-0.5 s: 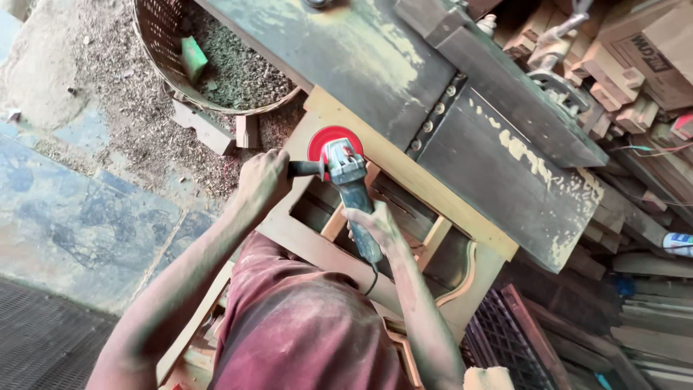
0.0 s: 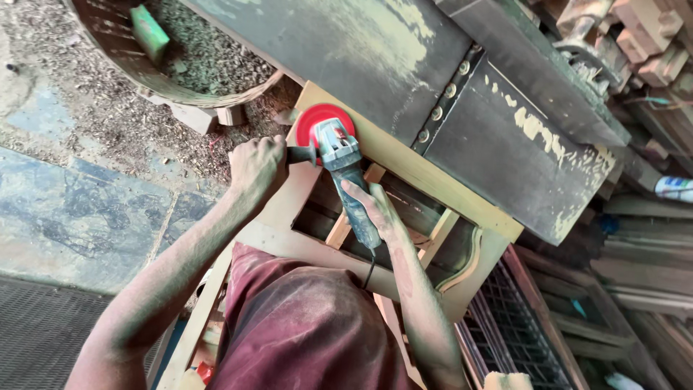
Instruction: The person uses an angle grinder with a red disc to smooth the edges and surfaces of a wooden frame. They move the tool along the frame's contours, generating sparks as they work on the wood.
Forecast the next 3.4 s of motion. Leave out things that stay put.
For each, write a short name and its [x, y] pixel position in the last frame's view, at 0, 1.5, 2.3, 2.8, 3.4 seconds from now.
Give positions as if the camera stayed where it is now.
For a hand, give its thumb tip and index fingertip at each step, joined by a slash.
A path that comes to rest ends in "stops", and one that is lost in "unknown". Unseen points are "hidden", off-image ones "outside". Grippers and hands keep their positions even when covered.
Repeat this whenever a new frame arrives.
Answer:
angle grinder with red disc: [344, 165] [349, 158] [384, 193] [399, 208] [397, 227]
left hand: [278, 154]/[273, 145] [280, 141]/[276, 141] [322, 175]/[318, 169] [339, 185]/[340, 171] [341, 200]/[341, 198]
right hand: [346, 184]/[347, 201] [351, 170]/[352, 183] [384, 206]/[378, 218] [399, 220]/[390, 231] [398, 242]/[387, 253]

